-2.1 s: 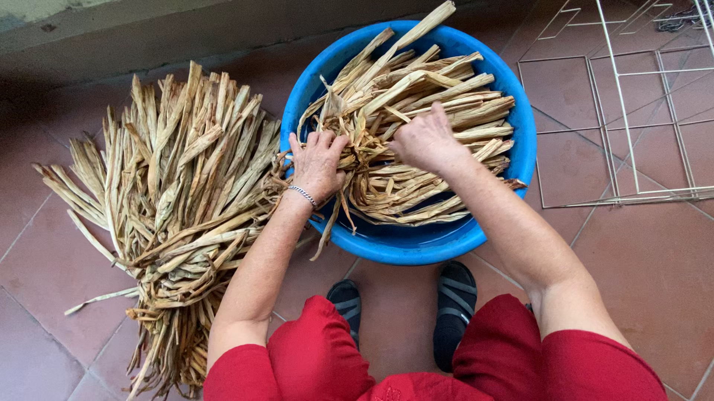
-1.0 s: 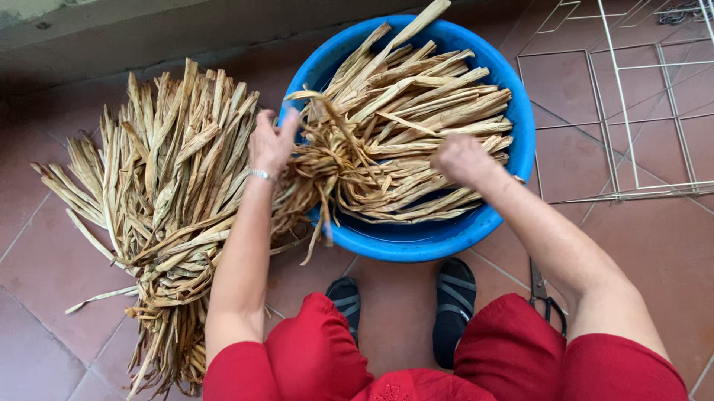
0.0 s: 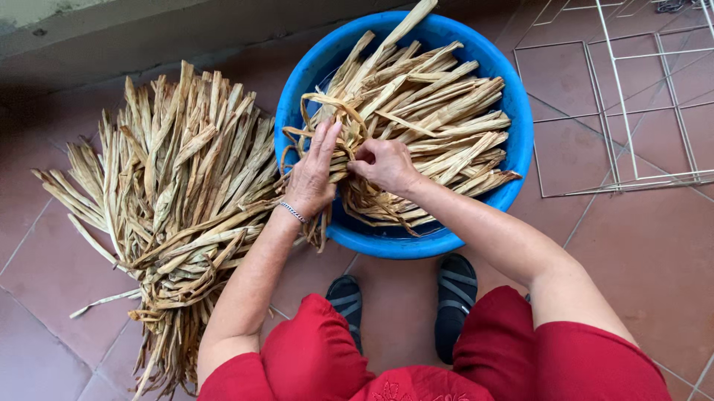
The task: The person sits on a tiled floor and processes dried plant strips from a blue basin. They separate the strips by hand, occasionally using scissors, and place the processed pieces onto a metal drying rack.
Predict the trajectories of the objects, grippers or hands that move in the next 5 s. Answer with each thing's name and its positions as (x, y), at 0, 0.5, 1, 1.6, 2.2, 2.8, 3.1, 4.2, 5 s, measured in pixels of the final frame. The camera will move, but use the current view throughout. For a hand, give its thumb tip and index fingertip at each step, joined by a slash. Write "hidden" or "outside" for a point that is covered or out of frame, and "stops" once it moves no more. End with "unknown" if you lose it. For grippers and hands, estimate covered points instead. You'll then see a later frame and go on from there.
tied bundle of dried plant strips: (402, 125) (395, 123) (379, 124) (381, 127) (377, 122) (377, 122) (377, 122) (396, 125) (377, 135)
small bunch of dried plant strips: hidden hidden hidden hidden (433, 164) (461, 160) (471, 156) (521, 149) (555, 135)
left hand: (325, 175)/(336, 121) (311, 152)/(326, 125) (363, 201)/(374, 163) (356, 199)/(359, 183) (443, 167)/(443, 176) (492, 148)/(486, 145) (499, 143)/(486, 151) (442, 188)/(436, 190) (297, 190)/(298, 159)
right hand: (352, 165)/(360, 158) (379, 145)/(382, 143) (443, 170)/(436, 157) (438, 185)/(442, 173) (495, 152)/(512, 122) (503, 129)/(482, 127) (523, 103)/(507, 111) (674, 72)/(669, 71) outside

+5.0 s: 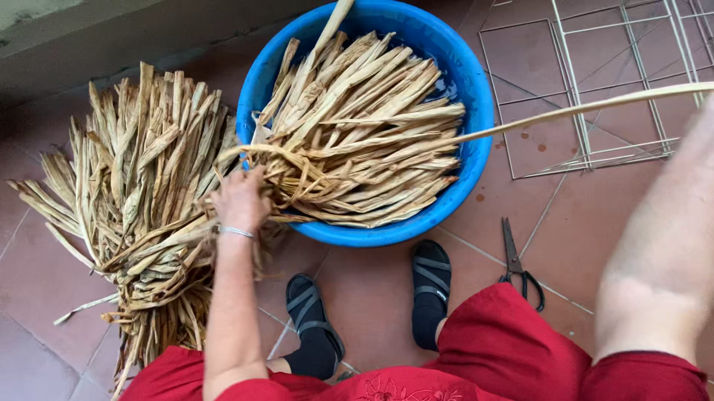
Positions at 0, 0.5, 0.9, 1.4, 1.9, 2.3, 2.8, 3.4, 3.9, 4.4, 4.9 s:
small bunch of dried plant strips: (524, 121) (518, 127) (514, 151) (530, 178) (502, 159) (395, 201) (396, 216) (401, 200) (419, 189) (450, 142) (464, 132)
left hand: (266, 197)/(264, 165) (416, 168)/(403, 120) (463, 192)/(454, 194) (436, 223)/(429, 225) (343, 196)/(345, 191) (402, 143)/(399, 128) (390, 153)/(389, 155) (423, 122)/(425, 128) (462, 121)/(458, 107) (440, 156)/(428, 161) (366, 186)/(358, 188)
right hand: outside/(712, 7) outside/(686, 38) (697, 34)/(663, 49) outside outside/(684, 81) (427, 131)/(425, 139) (410, 159)/(409, 155) (442, 120)/(435, 124) (460, 99)/(445, 103) (516, 73)/(502, 76) (592, 38)/(567, 44)

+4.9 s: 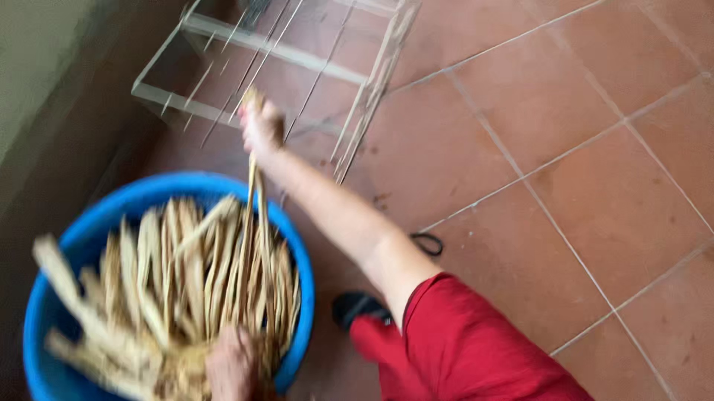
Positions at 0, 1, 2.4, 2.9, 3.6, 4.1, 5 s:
tied bundle of dried plant strips: (184, 306) (172, 304) (147, 305) stops
small bunch of dried plant strips: (257, 217) (306, 158) (279, 256) (278, 253) (275, 249) (277, 180) (274, 227)
left hand: (240, 327)/(238, 335) outside (231, 228)/(242, 228) (230, 209)/(231, 207) (241, 189)/(242, 197) (258, 264)/(257, 269) (228, 259)/(219, 261)
right hand: (254, 98)/(245, 113) (339, 40)/(335, 54) (228, 198)/(227, 200) (225, 196)/(217, 206) (226, 124)/(226, 133) (286, 60)/(283, 64) (228, 152)/(237, 141)

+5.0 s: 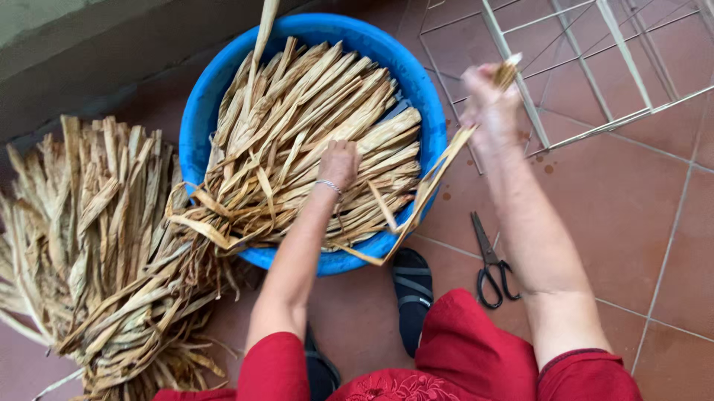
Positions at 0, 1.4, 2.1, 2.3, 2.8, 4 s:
small bunch of dried plant strips: (435, 173) (408, 189) (417, 169) (424, 164) (427, 164) (448, 209)
left hand: (360, 155)/(352, 150) (422, 120)/(419, 141) (438, 112)/(429, 124) (424, 119)/(425, 127) (411, 139)/(406, 144) (362, 142)/(360, 145)
right hand: (470, 74)/(485, 70) (430, 93)/(417, 97) (464, 51)/(452, 59) (460, 60)/(448, 66) (478, 63)/(465, 66) (410, 150)/(410, 146)

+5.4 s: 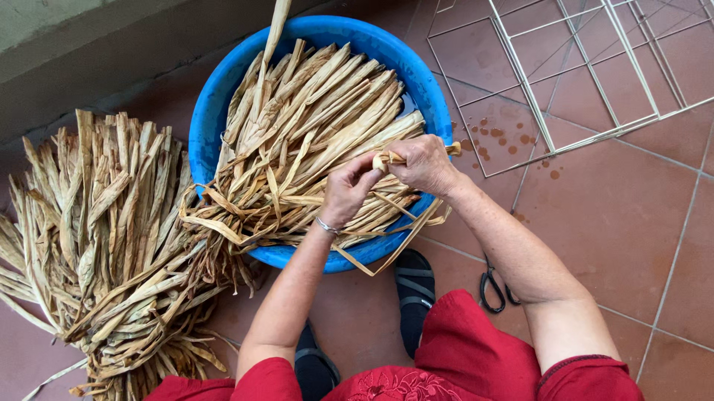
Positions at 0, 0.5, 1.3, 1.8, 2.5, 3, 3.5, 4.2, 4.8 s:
small bunch of dried plant strips: (430, 200) (426, 201) (419, 159) (451, 143) (457, 91) (392, 69) (348, 171) (357, 169) (377, 124)
left hand: (379, 172)/(380, 154) (371, 161)/(370, 162) (381, 174)/(378, 171) (322, 190)/(319, 194) (360, 186)/(320, 115) (350, 109)/(350, 114) (336, 187)/(329, 164) (331, 193)/(341, 174) (386, 145)/(384, 129)
right hand: (385, 161)/(384, 156) (386, 158)/(387, 158) (476, 73)/(463, 82) (561, 53)/(542, 64) outside outside (381, 143)/(371, 126) (380, 154)/(377, 151) (430, 35)/(411, 50)

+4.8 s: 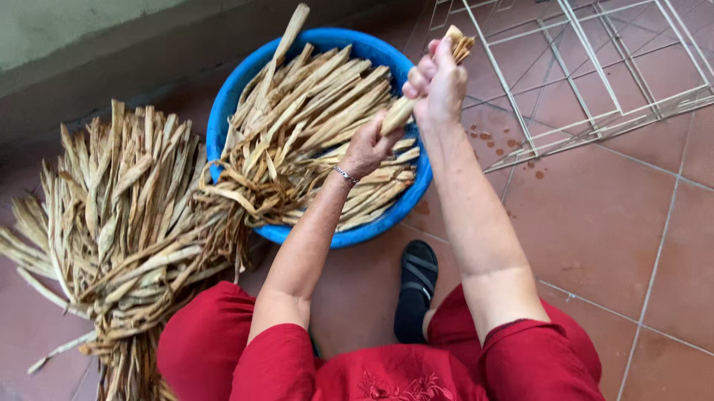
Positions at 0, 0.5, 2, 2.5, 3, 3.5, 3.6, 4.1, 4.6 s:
small bunch of dried plant strips: (396, 117) (418, 128) outside (628, 79) (621, 93) stops
left hand: (403, 136)/(402, 122) (376, 166)/(375, 153) outside (405, 142)/(407, 133) (356, 176)/(356, 171) (356, 167)/(355, 157) (352, 174)/(349, 164) (355, 161)/(353, 160) (364, 181)/(357, 187)
right hand: (450, 40)/(433, 52) (529, 44)/(518, 46) unknown

